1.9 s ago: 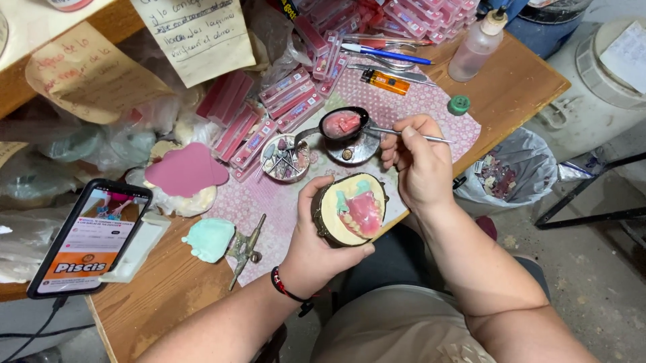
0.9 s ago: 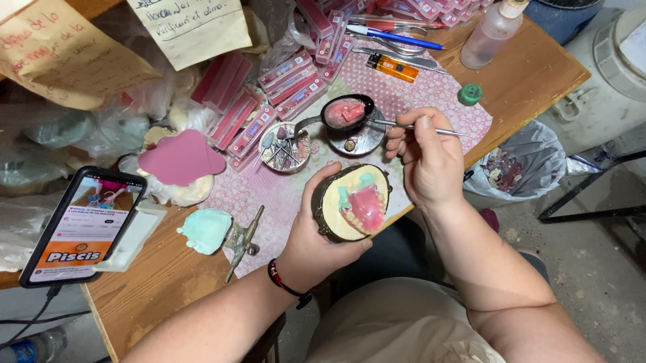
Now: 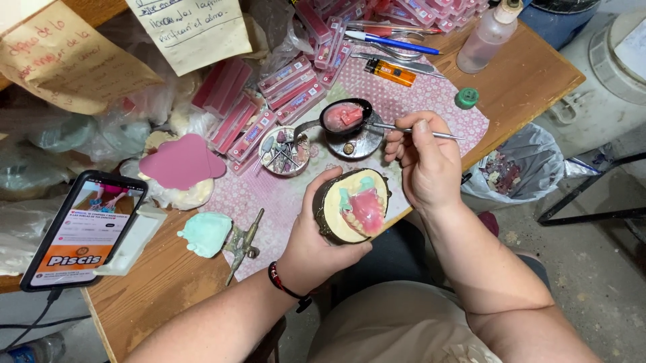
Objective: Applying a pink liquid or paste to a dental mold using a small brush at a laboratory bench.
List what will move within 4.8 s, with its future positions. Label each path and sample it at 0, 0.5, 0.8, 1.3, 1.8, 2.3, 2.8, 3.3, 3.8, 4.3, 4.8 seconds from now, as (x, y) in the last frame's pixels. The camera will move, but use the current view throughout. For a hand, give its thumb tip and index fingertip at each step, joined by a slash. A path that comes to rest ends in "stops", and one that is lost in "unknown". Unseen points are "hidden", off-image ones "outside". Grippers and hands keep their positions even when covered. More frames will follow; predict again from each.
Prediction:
thin metal wax spatula: (412, 131) (411, 131) (410, 131) (406, 134) (408, 135) (435, 172) (427, 213) (425, 218) (429, 217) (423, 228) (420, 242)
right hand: (420, 122)/(401, 123) (419, 123)/(401, 122) (418, 122)/(401, 122) (413, 125)/(397, 126) (410, 126)/(394, 125) (434, 166)/(417, 161) (439, 213)/(420, 213) (434, 221)/(416, 222) (437, 221)/(418, 216) (422, 235)/(407, 228) (412, 249)/(398, 237)

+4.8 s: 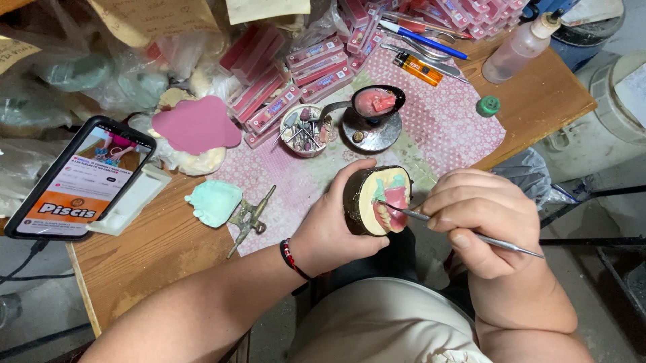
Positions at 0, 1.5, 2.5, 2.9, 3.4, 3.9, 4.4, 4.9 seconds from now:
thin metal wax spatula: (460, 230) (443, 185) (444, 187) (415, 188) (510, 136) (433, 129) stops
left hand: (386, 240)/(373, 163) (385, 243)/(375, 165) (384, 247)/(370, 163) (384, 237)/(365, 158) (383, 239)/(368, 162) (383, 240)/(365, 158) (386, 236)/(365, 156) (387, 237)/(359, 158)
right hand: (456, 235)/(433, 225) (462, 178)/(444, 181) (440, 244)/(418, 210) (387, 246)/(393, 205) (485, 126)/(486, 126) (430, 121)/(416, 120) (441, 118)/(418, 115) (441, 122)/(418, 115)

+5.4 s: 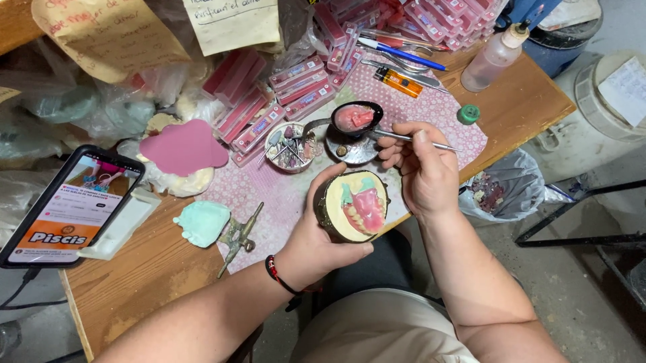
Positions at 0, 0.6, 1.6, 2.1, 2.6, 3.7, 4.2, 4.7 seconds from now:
thin metal wax spatula: (410, 139) (410, 140) (411, 140) (412, 141) (424, 148) (418, 132) (428, 132) (425, 134)
right hand: (420, 133)/(398, 127) (418, 134)/(396, 129) (420, 134)/(398, 129) (419, 134)/(398, 129) (439, 138)/(414, 140) (428, 123)/(408, 127) (447, 123)/(425, 127) (439, 125)/(418, 128)

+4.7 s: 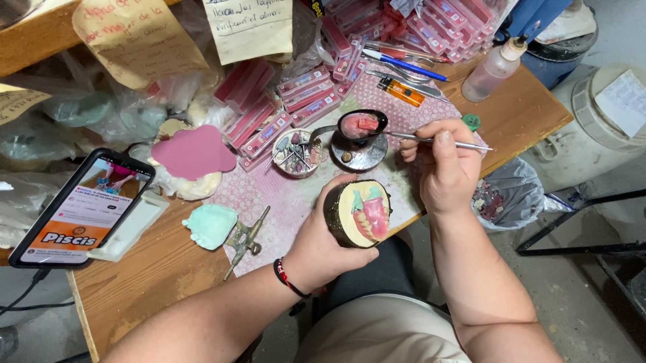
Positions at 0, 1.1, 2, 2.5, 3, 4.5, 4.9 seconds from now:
thin metal wax spatula: (430, 140) (423, 137) (431, 228) (478, 205) (421, 141) (448, 221) (434, 238)
right hand: (444, 131)/(423, 135) (431, 130)/(413, 133) (430, 228)/(417, 226) (477, 201)/(469, 194) (430, 134)/(414, 135) (459, 223)/(439, 214) (438, 246)/(420, 232)

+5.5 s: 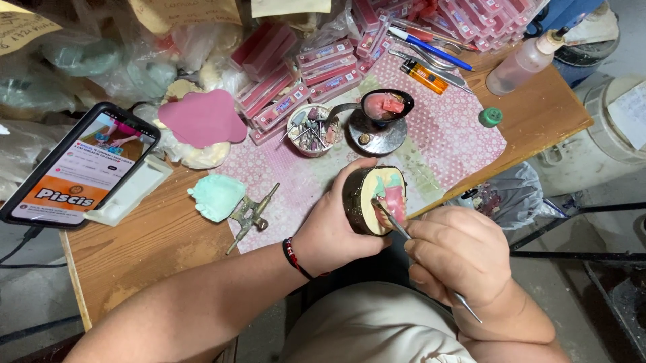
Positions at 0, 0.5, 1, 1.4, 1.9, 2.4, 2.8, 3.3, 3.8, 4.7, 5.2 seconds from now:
round dental flask with pink denture mold: (374, 201) (375, 202) (375, 202) (374, 202) (375, 202) (375, 202) (378, 204) (387, 212) (376, 198) (379, 204) (363, 209)
thin metal wax spatula: (426, 257) (460, 230) (462, 212) (458, 199) (464, 209) (463, 202) (506, 171) (466, 150) (438, 135) (444, 138) (442, 140)
left hand: (385, 238)/(371, 161) (388, 240)/(375, 164) (385, 242)/(375, 164) (385, 241)/(375, 164) (384, 241)/(375, 163) (386, 242)/(375, 164) (388, 244)/(379, 164) (396, 255)/(389, 172) (385, 245)/(368, 158) (355, 244)/(387, 168) (316, 187)/(381, 208)
right hand: (416, 269)/(409, 247) (461, 230)/(443, 221) (468, 208)/(452, 208) (470, 192)/(456, 194) (477, 207)/(461, 203) (468, 201)/(469, 189) (542, 163)/(520, 155) (501, 139)/(472, 144) (446, 128)/(426, 125) (454, 132)/(434, 126) (454, 134)/(434, 129)

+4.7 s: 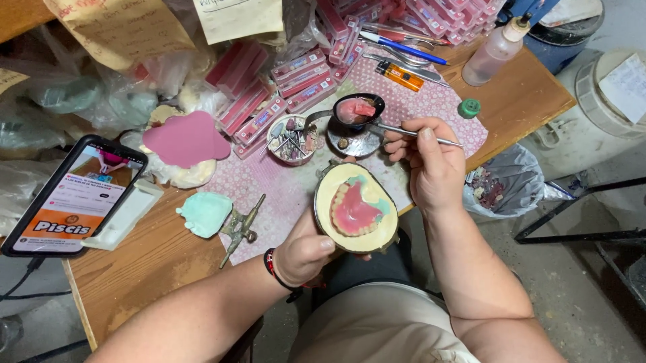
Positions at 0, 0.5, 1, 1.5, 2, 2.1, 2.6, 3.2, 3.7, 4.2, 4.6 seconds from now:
round dental flask with pink denture mold: (355, 207) (343, 213) stops
thin metal wax spatula: (418, 135) (417, 137) (418, 137) (417, 136) (417, 210) (416, 209) (412, 196) (410, 204) (406, 198) (405, 204) (424, 221)
left hand: (334, 249)/(362, 171) (295, 196)/(360, 210) (297, 184)/(356, 208) (300, 181)/(358, 215) (305, 177)/(356, 214) (307, 178)/(356, 217) (312, 181)/(357, 219) (310, 180)/(355, 215) stops
right hand: (426, 129)/(408, 125) (427, 131)/(409, 128) (428, 131)/(410, 127) (423, 132)/(407, 125) (441, 209)/(422, 208) (429, 208)/(414, 207) (424, 193)/(410, 195) (432, 197)/(413, 201) (428, 188)/(410, 192) (429, 193)/(410, 198) (443, 217)/(425, 219)

